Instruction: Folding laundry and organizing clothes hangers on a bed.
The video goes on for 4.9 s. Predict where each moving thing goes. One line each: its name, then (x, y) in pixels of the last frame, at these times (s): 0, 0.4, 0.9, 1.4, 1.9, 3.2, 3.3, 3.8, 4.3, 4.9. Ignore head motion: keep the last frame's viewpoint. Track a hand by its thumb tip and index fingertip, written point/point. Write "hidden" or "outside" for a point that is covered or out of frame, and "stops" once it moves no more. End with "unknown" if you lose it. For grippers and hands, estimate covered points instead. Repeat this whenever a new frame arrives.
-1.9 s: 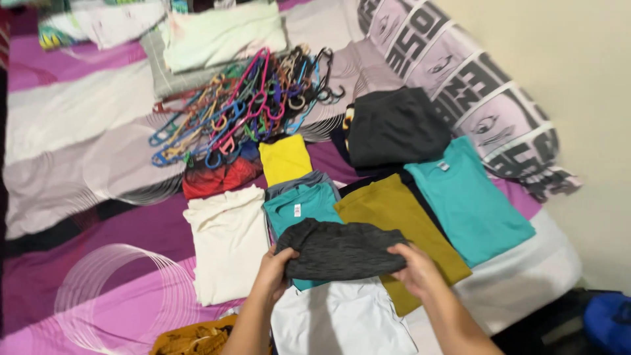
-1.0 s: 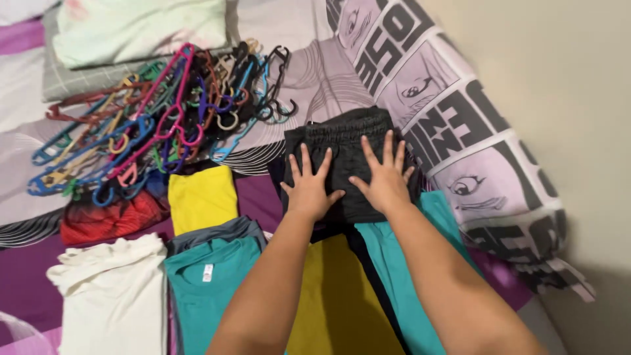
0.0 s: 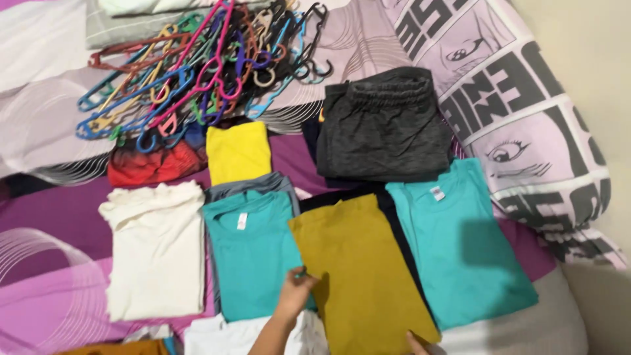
teal folded T-shirt: (251, 256) (251, 256) (243, 259) (239, 265) (227, 279) (232, 303) (231, 304) outside (359, 285) (356, 285)
gray-blue folded shorts: (248, 186) (248, 186) (248, 186) (245, 182) (243, 204) (247, 214) (244, 214) (282, 261) (318, 183) (375, 202)
left hand: (311, 273)/(302, 266) (312, 286)/(300, 274) (235, 306)/(201, 299) (235, 284)/(238, 277) (215, 307)/(228, 311) (218, 348)/(232, 347) (216, 349)/(231, 348) (207, 328)/(251, 318) (312, 251)/(330, 250) (338, 325)/(339, 316)
right hand: (410, 331)/(411, 324) (387, 327)/(386, 318) (375, 345)/(374, 334) (395, 343)/(406, 349) (278, 289)/(263, 289) (273, 322)/(271, 330) (274, 319)/(275, 324) outside/(318, 339) (396, 349)/(401, 334) (411, 336)/(415, 326)

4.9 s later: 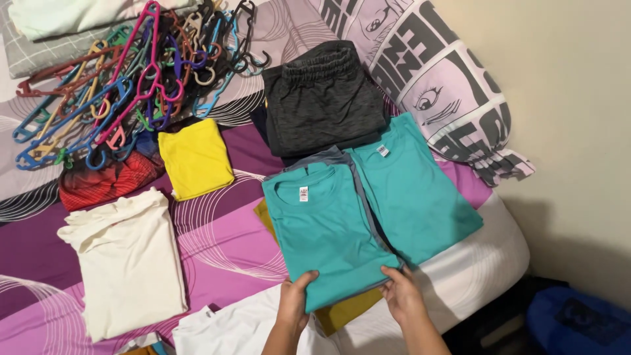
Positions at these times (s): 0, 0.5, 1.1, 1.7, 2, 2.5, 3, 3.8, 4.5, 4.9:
teal folded T-shirt: (325, 235) (332, 247) (339, 255) (342, 255) (339, 253) (326, 260) (312, 316) outside outside outside
gray-blue folded shorts: (330, 160) (304, 170) (244, 274) stops
cream folded T-shirt: (126, 264) (126, 264) (126, 264) (126, 264) (126, 264) (126, 264) (126, 264) (126, 264) (119, 250) (74, 258)
left hand: (317, 276)/(318, 270) (333, 294)/(323, 297) (297, 231)/(283, 227) (285, 225)/(275, 231) (303, 252)/(290, 254) (327, 319)/(322, 322) (317, 333)/(352, 352) outside (115, 291)/(130, 286) (53, 298)/(72, 285)
right hand: (384, 268)/(387, 259) (397, 275)/(401, 274) (429, 239)/(422, 240) (428, 232)/(426, 234) (402, 264)/(408, 264) (391, 286)/(401, 279) (391, 291)/(397, 291) (150, 285)/(140, 221) (181, 297)/(186, 287) (148, 283)/(134, 298)

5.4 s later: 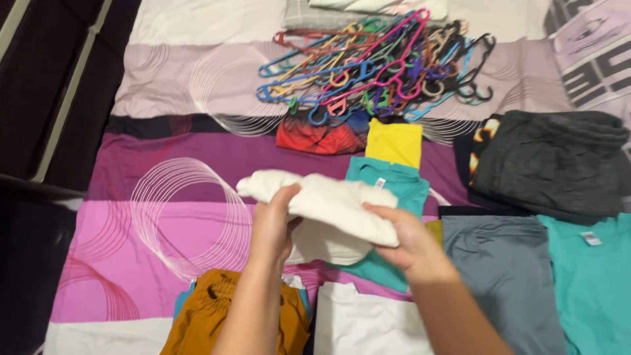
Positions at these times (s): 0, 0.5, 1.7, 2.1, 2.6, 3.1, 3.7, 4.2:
teal folded T-shirt: (394, 189) (394, 189) outside (346, 303) (328, 271) (308, 252) hidden hidden
cream folded T-shirt: (320, 212) (378, 203) (385, 271) (384, 321) (376, 335) (378, 300) (309, 216) (304, 225)
folded clothes stack with white shirt on top: (370, 323) (370, 323) (370, 323) (358, 296) (347, 269) (349, 257) (351, 240) (339, 244)
larger teal folded T-shirt: (592, 284) (592, 284) (592, 284) (592, 284) (592, 284) (592, 284) (592, 284) (582, 269)
left hand: (295, 187)/(298, 183) (341, 241)/(335, 239) (366, 263)/(370, 245) (316, 304)/(315, 290) (332, 307)/(309, 302) (326, 289)/(313, 274) (316, 255)/(283, 255) (492, 261)/(493, 260)
right hand: (368, 205)/(357, 197) (400, 248)/(395, 240) (422, 280)/(399, 274) (461, 335)/(434, 334) (419, 344)/(439, 352) (415, 293)/(422, 279) (363, 216)/(373, 187) (606, 336)/(600, 344)

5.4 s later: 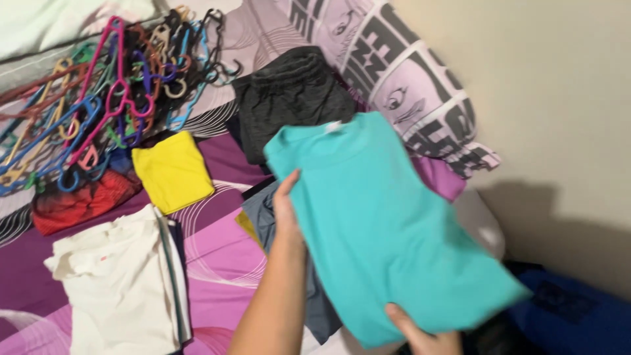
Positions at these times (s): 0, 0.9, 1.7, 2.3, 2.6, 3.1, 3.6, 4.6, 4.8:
dark gray heathered shorts: (294, 97) (294, 97) (295, 104) (292, 91) (321, 98) (399, 212) (451, 198) (408, 221) (394, 225)
stack of dark folded clothes: (237, 123) (237, 123) (241, 123) (294, 142) (298, 156) (331, 243) (373, 235) (359, 190) (359, 190)
larger teal folded T-shirt: (380, 232) (302, 257) stops
left hand: (298, 174)/(315, 169) (259, 214)/(229, 209) (259, 136)/(261, 151) (253, 107)/(250, 113) (267, 107)/(263, 104) (330, 185)/(328, 167) (370, 164)/(375, 139) (385, 191)/(394, 199) (402, 198)/(413, 181)
right hand: (392, 311)/(412, 279) (385, 234)/(407, 230) (346, 114)/(339, 116) (347, 104)/(340, 103) (372, 138)/(375, 119) (412, 290)/(423, 280) (431, 277)/(441, 264) (435, 296)/(434, 294) (419, 232)/(423, 212)

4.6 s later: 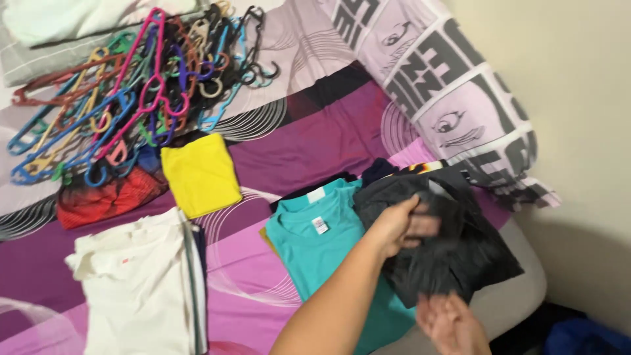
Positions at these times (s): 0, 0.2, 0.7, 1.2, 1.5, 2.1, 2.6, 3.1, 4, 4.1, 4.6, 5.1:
dark gray heathered shorts: (444, 242) (427, 250) (412, 262) (415, 257) (419, 253) (440, 213) stops
teal folded T-shirt: (177, 284) (177, 284) (177, 284) (177, 284) hidden hidden hidden outside hidden hidden hidden hidden
cream folded T-shirt: (136, 288) (136, 288) (136, 288) (136, 288) (136, 288) (136, 288) (114, 274) (166, 334) (224, 311) (223, 302) (217, 205) (217, 205)
folded clothes stack with white shirt on top: (199, 281) (199, 281) (199, 281) (199, 281) (199, 281) (199, 281) (166, 269) outside (179, 241) (177, 237) hidden hidden
left hand: (417, 206)/(424, 214) (439, 216)/(452, 198) (428, 225)/(426, 209) (438, 271)/(460, 221) (437, 276)/(460, 228) outside outside outside outside outside outside outside
right hand: (466, 324)/(463, 319) (465, 261)/(469, 238) (453, 272)/(469, 270) (446, 250)/(470, 225) (444, 257)/(474, 230) (279, 296)/(286, 281) (125, 324)/(139, 318) (211, 352)/(215, 348) outside/(285, 334) (273, 354)/(284, 329) outside/(87, 354) outside

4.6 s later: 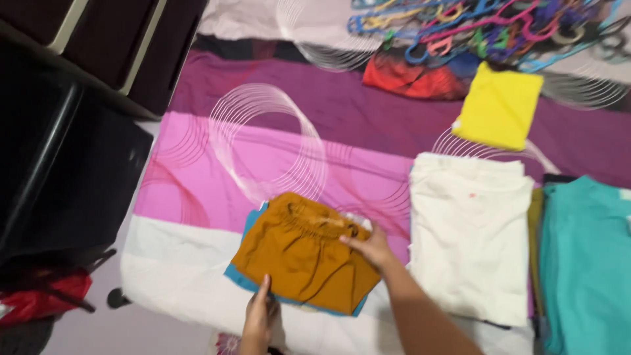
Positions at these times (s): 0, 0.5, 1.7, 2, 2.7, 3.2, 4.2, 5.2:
folded stack with mustard-orange shorts on top: (306, 254) (343, 260) (563, 190) (563, 180) (547, 165) (561, 182) outside outside
yellow folded cloth: (499, 108) (499, 108) (499, 108) (498, 93) (432, 94) (486, 57) outside (586, 271)
red and blue patterned shorts: (416, 75) (416, 75) (416, 75) (416, 75) (416, 75) (418, 51) outside (600, 176)
left hand: (266, 280)/(270, 291) (296, 241)/(290, 223) (467, 125)/(438, 120) (473, 117)/(447, 122) (401, 90)/(391, 93) (459, 47)/(450, 50) (566, 313)/(554, 296) outside
right hand: (340, 240)/(362, 219) (380, 274)/(382, 250) (472, 229)/(494, 181) (469, 226)/(491, 180) (472, 222)/(494, 178) (478, 221)/(503, 177) outside/(611, 224) (611, 328)/(616, 245)

